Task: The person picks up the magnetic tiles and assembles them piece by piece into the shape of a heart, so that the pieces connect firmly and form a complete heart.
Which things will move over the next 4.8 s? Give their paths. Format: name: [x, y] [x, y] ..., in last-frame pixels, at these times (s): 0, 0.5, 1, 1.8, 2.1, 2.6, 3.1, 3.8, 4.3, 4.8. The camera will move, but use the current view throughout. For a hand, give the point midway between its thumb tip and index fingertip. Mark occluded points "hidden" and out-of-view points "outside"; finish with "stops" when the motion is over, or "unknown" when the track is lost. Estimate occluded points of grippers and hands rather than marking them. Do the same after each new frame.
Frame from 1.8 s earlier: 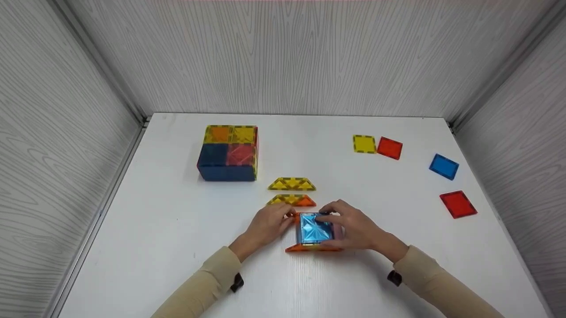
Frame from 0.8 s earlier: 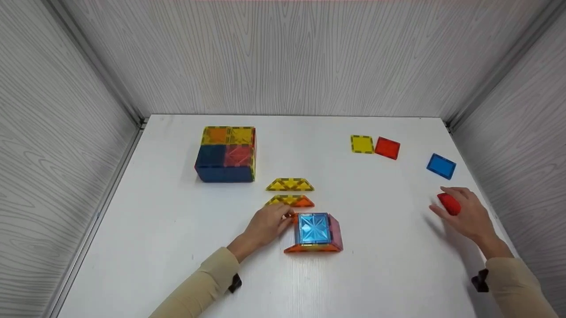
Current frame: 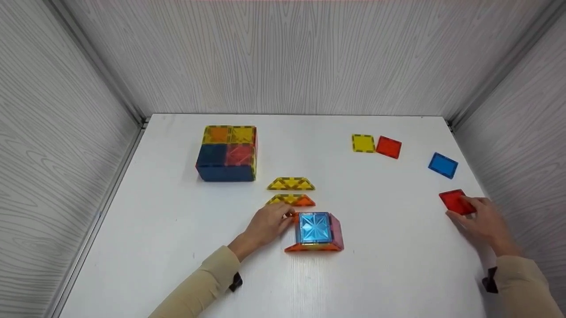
red square magnetic tile: [457, 202] [438, 199] [388, 193] [338, 203] [326, 208] [318, 216] [311, 215] [304, 221] [289, 229] [290, 230]
left hand: [291, 213] [291, 212] [291, 213] [290, 211] [298, 207] [313, 209] [306, 210] [310, 215] [293, 222] [294, 225]
right hand: [453, 204] [432, 200] [384, 195] [336, 205] [324, 211] [318, 217] [321, 214] [313, 216] [327, 222] [326, 225]

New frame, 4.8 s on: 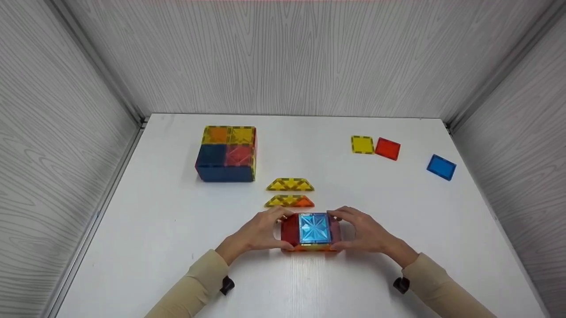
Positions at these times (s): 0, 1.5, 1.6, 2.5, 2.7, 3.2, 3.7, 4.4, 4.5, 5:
orange, blue and pink tile assembly: [314, 232] [301, 241] [298, 241] [237, 225] [230, 216] [224, 194] [225, 182] stops
red square magnetic tile: [290, 231] [276, 240] [273, 240] [214, 224] [207, 215] hidden hidden hidden hidden hidden
left hand: [293, 225] [279, 224] [276, 225] [216, 216] [209, 208] [203, 186] [203, 176] [220, 175] [230, 177] [269, 191]
right hand: [325, 225] [312, 229] [309, 230] [252, 217] [246, 208] [240, 186] [239, 177] [259, 176] [270, 174] [341, 169]

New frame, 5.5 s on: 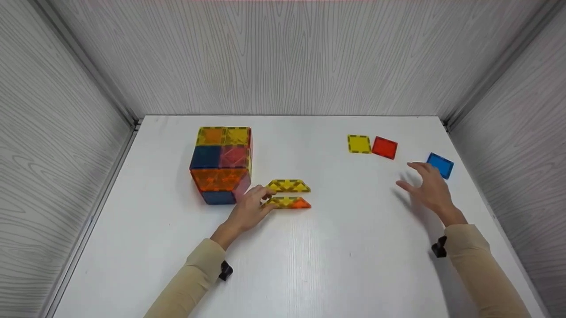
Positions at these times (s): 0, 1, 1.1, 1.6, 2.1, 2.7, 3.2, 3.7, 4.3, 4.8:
blue square magnetic tile: [440, 165] [437, 164] [435, 167] [421, 175] [418, 175] [408, 179] [388, 189] [367, 196] [343, 204] [336, 207]
yellow and orange trapezoid tile piece: [287, 202] [289, 202] [290, 202] [292, 204] [293, 206] [294, 206] [294, 207] [303, 214] [313, 218] [316, 221]
left hand: [273, 196] [273, 199] [273, 200] [275, 200] [277, 202] [277, 201] [278, 203] [287, 208] [297, 212] [301, 214]
right hand: [398, 169] [421, 171] [417, 173] [407, 182] [408, 172] [397, 176] [378, 180] [358, 188] [336, 196] [328, 200]

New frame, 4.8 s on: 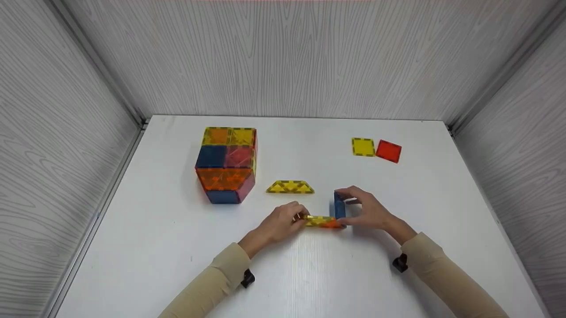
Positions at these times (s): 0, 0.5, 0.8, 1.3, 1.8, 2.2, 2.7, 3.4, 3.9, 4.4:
red square magnetic tile: [388, 151] [388, 151] [388, 151] [388, 151] [388, 151] [388, 151] [388, 151] [389, 150] [391, 163] [391, 174]
yellow square magnetic tile: [363, 147] [363, 147] [363, 147] [363, 147] [363, 147] [363, 147] [363, 147] [363, 147] [369, 154] [369, 163]
yellow trapezoid tile piece: [290, 187] [290, 187] [292, 187] [297, 189] [309, 194] stops
left hand: [304, 215] [287, 186] [279, 178] [284, 181] [297, 187] stops
right hand: [332, 202] [332, 202] [332, 202] [330, 202] [328, 200] [327, 201] [346, 184] [373, 160] [377, 173] [378, 182]

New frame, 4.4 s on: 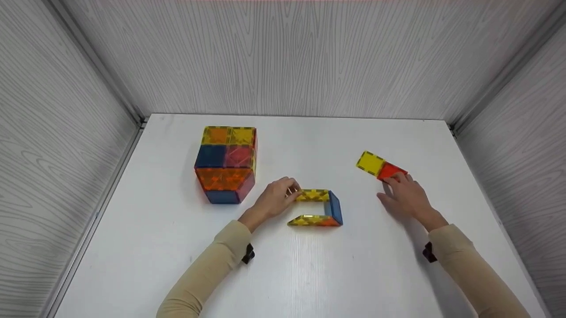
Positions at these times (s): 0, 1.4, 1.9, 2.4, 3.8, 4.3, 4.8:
red square magnetic tile: [393, 174] [393, 180] [390, 175] [358, 178] [315, 203] stops
right hand: [379, 182] [380, 179] [377, 170] [343, 174] [310, 194] [361, 168] [376, 170]

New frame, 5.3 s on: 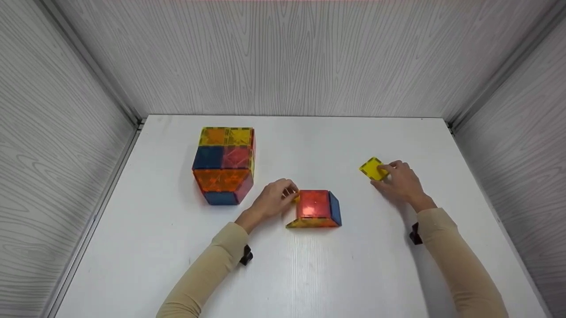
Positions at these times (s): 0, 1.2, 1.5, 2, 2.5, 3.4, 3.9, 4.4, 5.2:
red square magnetic tile: [314, 204] [314, 204] [314, 204] [314, 204] [314, 204] [314, 204] [315, 205] [316, 209] [318, 219]
yellow square magnetic tile: [375, 170] [341, 186] [327, 197] [321, 203] [313, 205] [292, 206] [292, 208] [292, 211] [292, 216]
yellow trapezoid tile piece: [296, 199] hidden hidden hidden hidden hidden hidden hidden [313, 203]
left hand: [294, 190] [310, 184] [321, 192] [318, 200] [315, 202] [289, 204] [290, 205] [291, 209] [297, 203]
right hand: [373, 171] [341, 188] [329, 199] [325, 200] [319, 201] [324, 201] [323, 201] [324, 195] [321, 201]

